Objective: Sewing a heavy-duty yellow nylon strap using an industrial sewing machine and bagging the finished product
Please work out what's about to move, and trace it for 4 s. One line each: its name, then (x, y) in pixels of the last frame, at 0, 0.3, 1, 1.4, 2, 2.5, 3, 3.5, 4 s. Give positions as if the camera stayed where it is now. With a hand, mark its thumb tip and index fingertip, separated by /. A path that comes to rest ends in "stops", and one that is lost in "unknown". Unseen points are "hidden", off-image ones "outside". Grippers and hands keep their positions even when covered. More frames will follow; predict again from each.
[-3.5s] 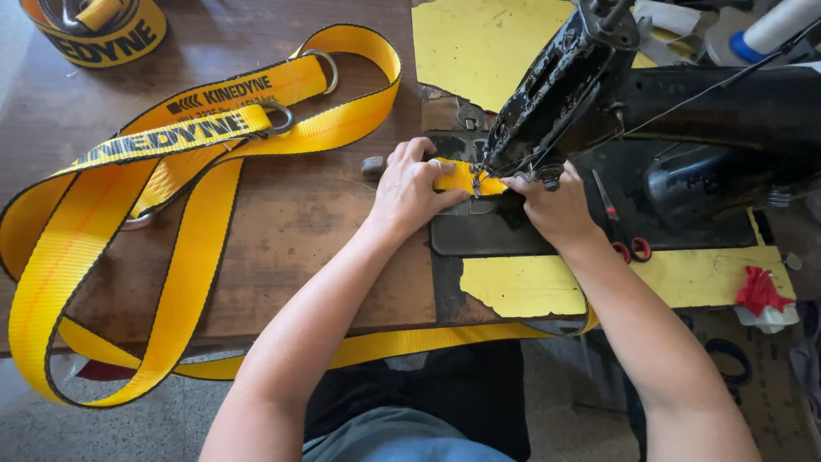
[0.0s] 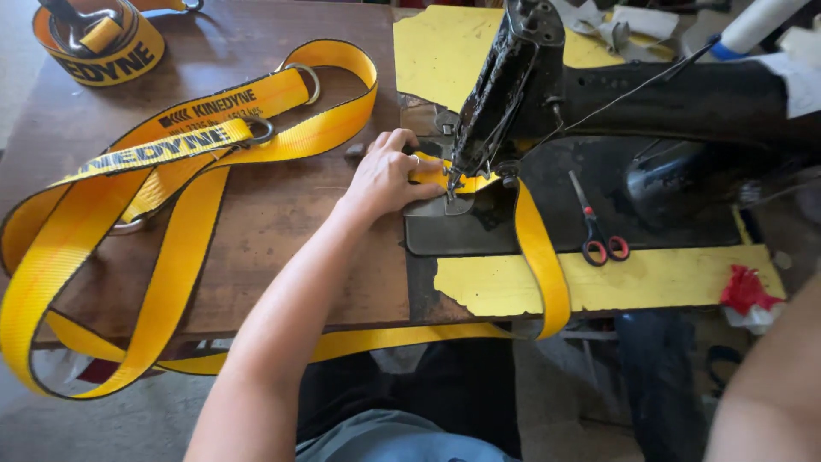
long yellow nylon strap with metal hook: (440, 173) (440, 179) (469, 195) (428, 220) (451, 214) (449, 213) (448, 200) (447, 195) (448, 188)
left hand: (441, 193)/(439, 165) (427, 198)/(438, 168) (506, 304)/(510, 303) (342, 275)/(341, 249) (440, 244)/(436, 220) (442, 232)/(436, 223) (442, 219)/(437, 212) (442, 210)/(435, 204) (440, 203)/(431, 197)
right hand: outside/(797, 202) (774, 203)/(726, 185) (517, 80)/(471, 85) (494, 109)/(458, 108) (471, 227)/(463, 195) (472, 227)/(464, 194) (472, 218)/(470, 188) (478, 206)/(484, 186) (470, 200)/(488, 185)

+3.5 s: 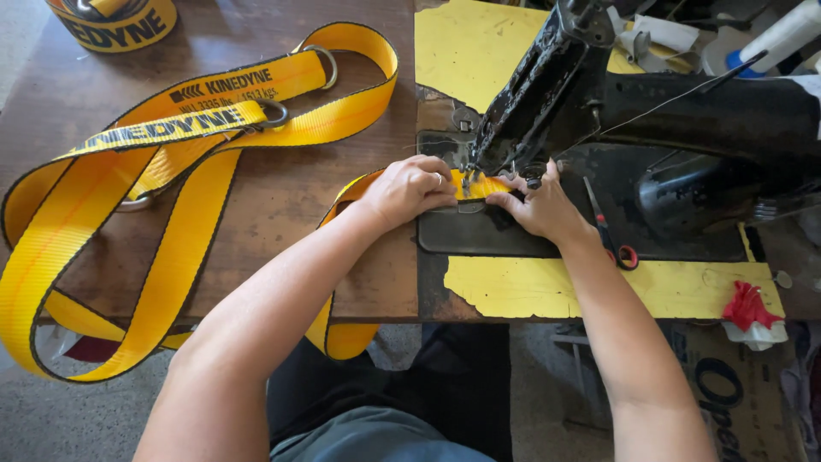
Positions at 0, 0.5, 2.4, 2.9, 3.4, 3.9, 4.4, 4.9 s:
long yellow nylon strap with metal hook: (463, 185) (464, 178) (456, 172) (441, 174) (466, 210) (471, 211) (476, 202) (475, 200)
left hand: (458, 200)/(451, 193) (457, 192)/(448, 186) (445, 194)/(446, 187) (399, 185)/(388, 169) (501, 249)/(502, 256) (459, 215)/(452, 196) (450, 219)/(450, 211) (451, 215)/(457, 213)
right hand: (493, 198)/(498, 179) (485, 191)/(503, 178) outside (534, 86)/(495, 74) (461, 95)/(460, 91) (510, 235)/(494, 206) (576, 172)/(576, 179) (558, 178)/(567, 169)

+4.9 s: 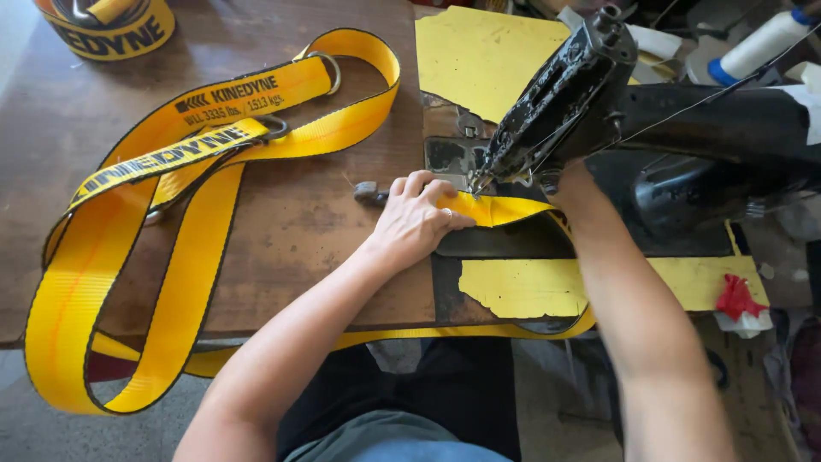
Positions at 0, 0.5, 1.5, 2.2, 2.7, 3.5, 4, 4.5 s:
long yellow nylon strap with metal hook: (485, 210) (481, 212) (472, 193) (469, 184) (470, 178) (486, 187) (499, 218) (474, 211)
left hand: (462, 225)/(467, 223) (460, 225)/(460, 210) (460, 207)/(455, 193) (461, 199)/(453, 182) (460, 195)/(460, 179) (546, 224)/(560, 184) (492, 271)/(512, 270) (477, 253)/(472, 215)
right hand: (549, 183)/(557, 174) (503, 230)/(498, 220) (514, 210)/(500, 200) (507, 199)/(495, 193) (512, 212)/(504, 198) (566, 146)/(553, 133) (523, 130)/(519, 124) (497, 137)/(515, 127)

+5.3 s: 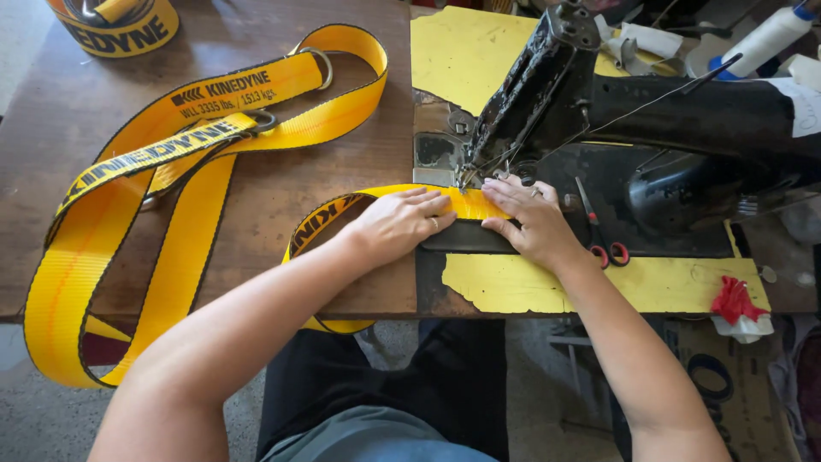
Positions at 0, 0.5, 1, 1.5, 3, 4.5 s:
long yellow nylon strap with metal hook: (463, 204) (462, 198) (463, 190) (460, 179) (463, 191) (462, 183)
left hand: (443, 221)/(460, 216) (435, 213)/(457, 208) (439, 204)/(458, 197) (432, 193)/(455, 181) (434, 219)/(456, 203) (436, 205)/(455, 187)
right hand: (485, 223)/(482, 190) (484, 217)/(481, 185) (483, 207)/(486, 179) (689, 210)/(709, 218) (811, 176)/(765, 198) (761, 198)/(720, 221)

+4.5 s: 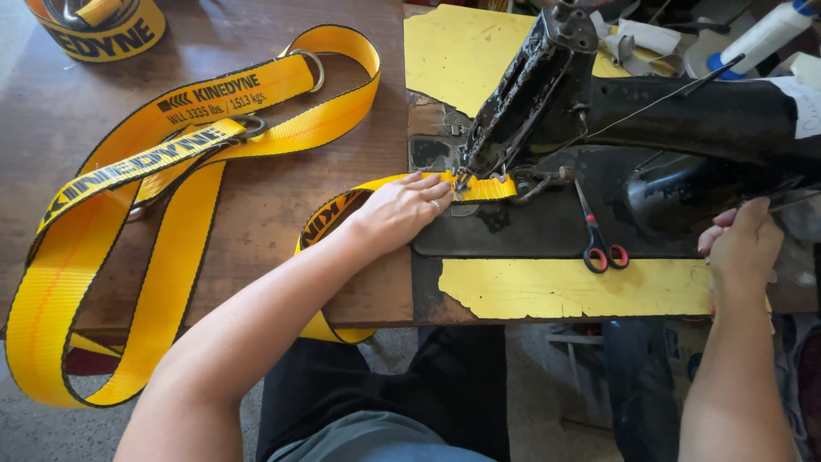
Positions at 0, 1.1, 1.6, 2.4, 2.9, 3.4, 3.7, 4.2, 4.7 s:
long yellow nylon strap with metal hook: (459, 187) (461, 187) (461, 194) (459, 205) (460, 201) (461, 194) (462, 190) (452, 181) (457, 160)
left hand: (433, 211)/(452, 192) (425, 207)/(452, 194) (435, 222)/(453, 205) (440, 234)/(452, 220) (437, 223)/(449, 213) (440, 205)/(454, 203) (441, 201)/(456, 196) (429, 169)/(440, 155) (461, 154)/(442, 143)
right hand: (764, 201)/(722, 224) (775, 195)/(795, 228) (771, 200)/(795, 225) (764, 201)/(728, 226) (590, 222)/(593, 225) (505, 213)/(502, 196) (506, 202)/(506, 187) (510, 194)/(517, 186) (518, 172)/(521, 168)

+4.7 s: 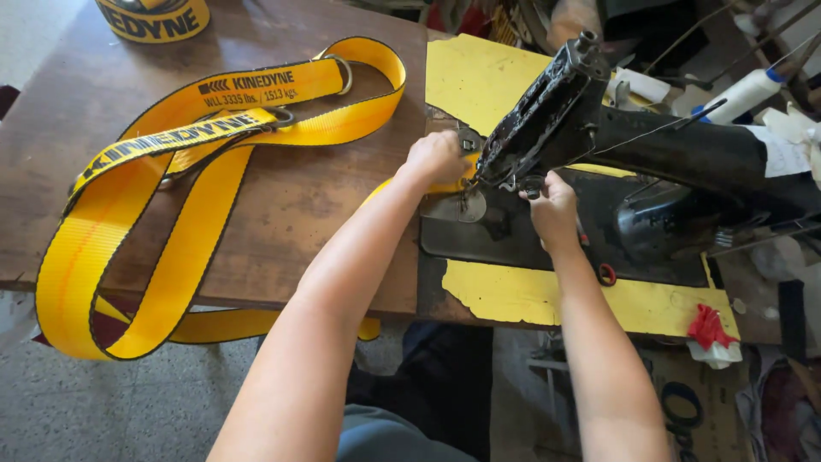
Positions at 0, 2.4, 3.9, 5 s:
long yellow nylon strap with metal hook: (467, 169) (393, 184) (377, 192) (361, 333)
scissors with red and black handles: (588, 246) (588, 246) (424, 249) (554, 294)
left hand: (471, 164)/(454, 153) (394, 183)/(388, 181) (385, 193)/(371, 192) (368, 378)/(346, 341)
right hand: (522, 186)/(524, 183) (749, 283)/(734, 259) (406, 254)/(411, 264) (357, 302)/(345, 266)

